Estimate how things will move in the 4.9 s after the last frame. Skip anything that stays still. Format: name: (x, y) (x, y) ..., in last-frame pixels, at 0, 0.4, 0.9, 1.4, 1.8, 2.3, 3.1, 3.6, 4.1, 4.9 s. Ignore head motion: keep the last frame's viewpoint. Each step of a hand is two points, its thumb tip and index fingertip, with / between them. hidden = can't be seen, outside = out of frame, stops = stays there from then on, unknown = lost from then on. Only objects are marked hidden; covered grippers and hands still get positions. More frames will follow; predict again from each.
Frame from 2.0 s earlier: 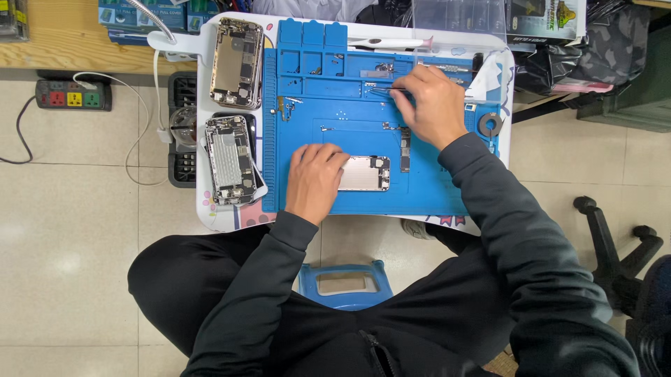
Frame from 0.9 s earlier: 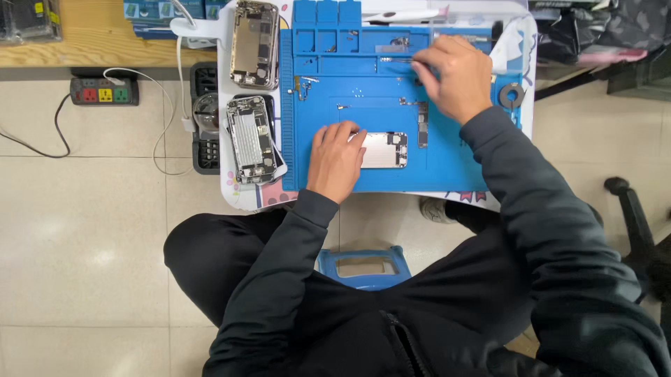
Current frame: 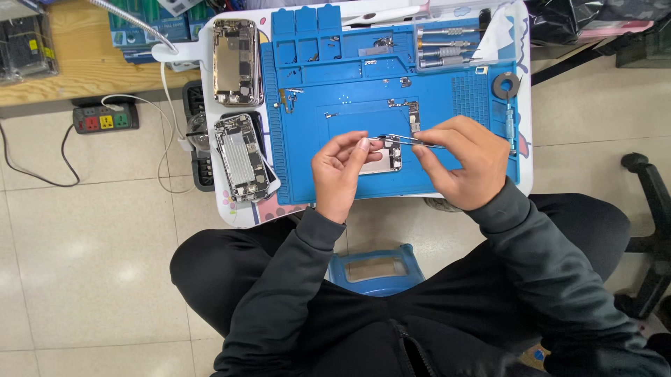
curved metal tweezers: (415, 142) (413, 154) (407, 153) (404, 154) (404, 151) (404, 149) (404, 157) stops
tiny metal phone part: (375, 138) (382, 143) (378, 145) (372, 146) (375, 144) (374, 147) (379, 157) hidden hidden hidden
left hand: (367, 143)/(369, 131) (375, 142)/(376, 137) (371, 144)/(376, 139) (370, 143)/(375, 140) (372, 145)/(377, 140) (373, 146)/(375, 143) (360, 172)/(364, 163) (361, 168)/(365, 161) (372, 168)/(375, 161) (374, 164)/(375, 166)
right hand: (417, 143)/(414, 139) (416, 153)/(408, 149) (412, 154)/(404, 152) (409, 153)/(403, 152) (410, 152)/(403, 150) (408, 149)/(403, 151) (405, 154)/(405, 157) (404, 156)/(402, 157) stops

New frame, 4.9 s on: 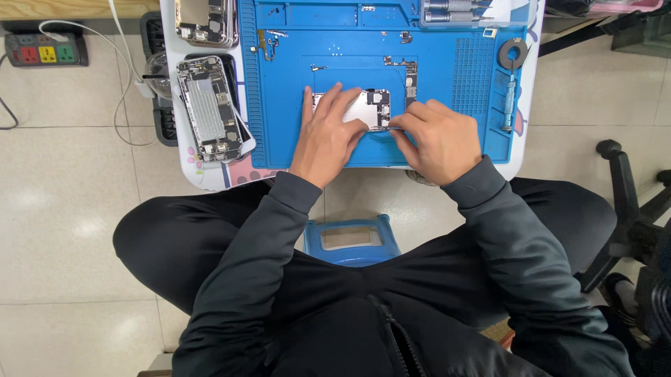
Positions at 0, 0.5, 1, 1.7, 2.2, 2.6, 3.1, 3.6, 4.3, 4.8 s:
curved metal tweezers: (396, 128) (398, 130) (397, 129) (395, 129) (396, 130) (417, 111) (415, 99) (406, 105) (411, 104) (420, 101)
left hand: (364, 129)/(364, 132) (363, 129)/(365, 130) (364, 129)/(366, 130) (363, 130)/(364, 130) (363, 131)/(365, 131) (361, 132)/(364, 134) (364, 131)/(365, 133) (361, 129)/(362, 128) (364, 124)/(374, 98) (369, 118)/(372, 103)
right hand: (396, 128)/(395, 126) (396, 130)/(395, 126) (396, 130)/(395, 127) (395, 128)/(394, 127) (396, 129)/(397, 129) (420, 112)/(418, 106) (409, 103)/(408, 80) (403, 106)/(395, 100) (404, 103)/(396, 99) (405, 108)/(406, 93)

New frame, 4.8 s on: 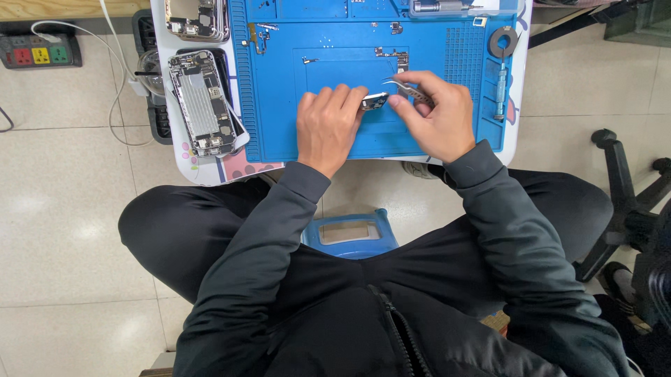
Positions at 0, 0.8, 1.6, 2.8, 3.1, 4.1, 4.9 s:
curved metal tweezers: (410, 90) (465, 79) (447, 89) stops
light blue precision screwdriver: (501, 89) (501, 89) (505, 81) outside outside outside outside
left hand: (360, 109)/(363, 94) (365, 113)/(365, 94) (378, 110)/(369, 92) (368, 95)/(368, 85) stops
right hand: (395, 98)/(396, 82) (446, 83)/(451, 78) (501, 85)/(511, 85) outside outside outside outside

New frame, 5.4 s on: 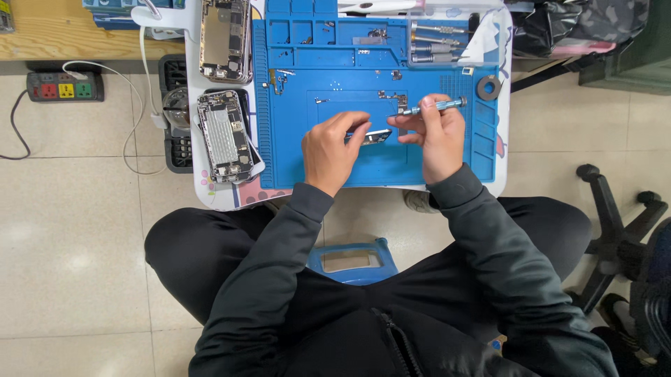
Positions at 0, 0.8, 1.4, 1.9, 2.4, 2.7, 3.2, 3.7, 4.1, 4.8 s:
light blue precision screwdriver: (430, 108) (419, 114) (420, 114) (420, 113) (419, 111) (435, 107) (433, 121) (407, 130) (399, 133) (396, 136)
left hand: (364, 122)/(367, 119) (370, 126)/(378, 122) (371, 126)/(377, 124) (371, 126)/(374, 122) (356, 146)/(364, 126) (353, 142)/(363, 125) (361, 148)/(363, 131) (363, 145)/(363, 130) (362, 145)/(363, 133) (362, 144)/(362, 136)
right hand: (428, 97)/(421, 107) (408, 108)/(403, 112) (408, 110)/(404, 114) (410, 109)/(405, 114) (410, 105)/(405, 110) (423, 99)/(423, 108) (440, 108)/(427, 119) (400, 122)/(406, 127) (386, 130)/(391, 133) (383, 132)/(388, 133)

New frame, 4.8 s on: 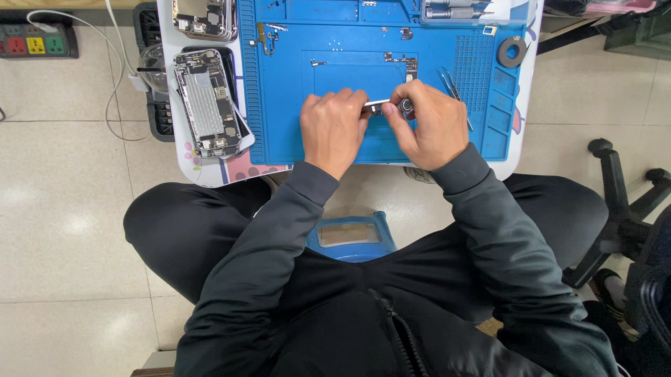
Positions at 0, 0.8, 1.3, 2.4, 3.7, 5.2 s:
right hand: (388, 103)/(394, 105) (386, 103)/(390, 104) (386, 103)/(392, 103) (386, 103)/(391, 103) (374, 93)/(383, 95) (376, 84)/(376, 84)

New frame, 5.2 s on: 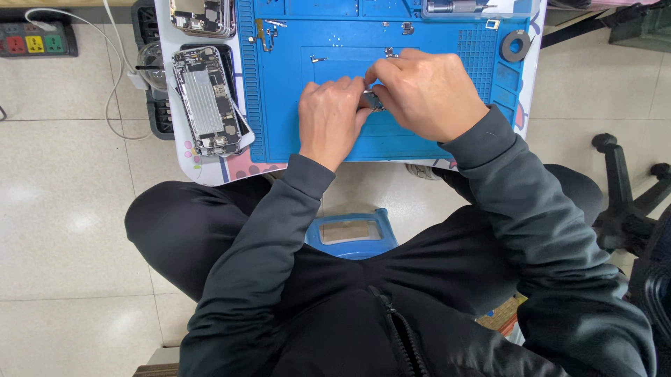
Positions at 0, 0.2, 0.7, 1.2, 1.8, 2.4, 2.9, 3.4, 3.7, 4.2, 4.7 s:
right hand: (378, 79)/(378, 79) (374, 77)/(383, 77) (383, 78)/(375, 78) (379, 81)/(377, 79) (379, 79)/(383, 81) (377, 82)/(374, 79) (374, 81)/(379, 82) (374, 79)/(381, 82) (376, 80)/(376, 84) (381, 88)/(379, 71) (445, 84)/(449, 89)

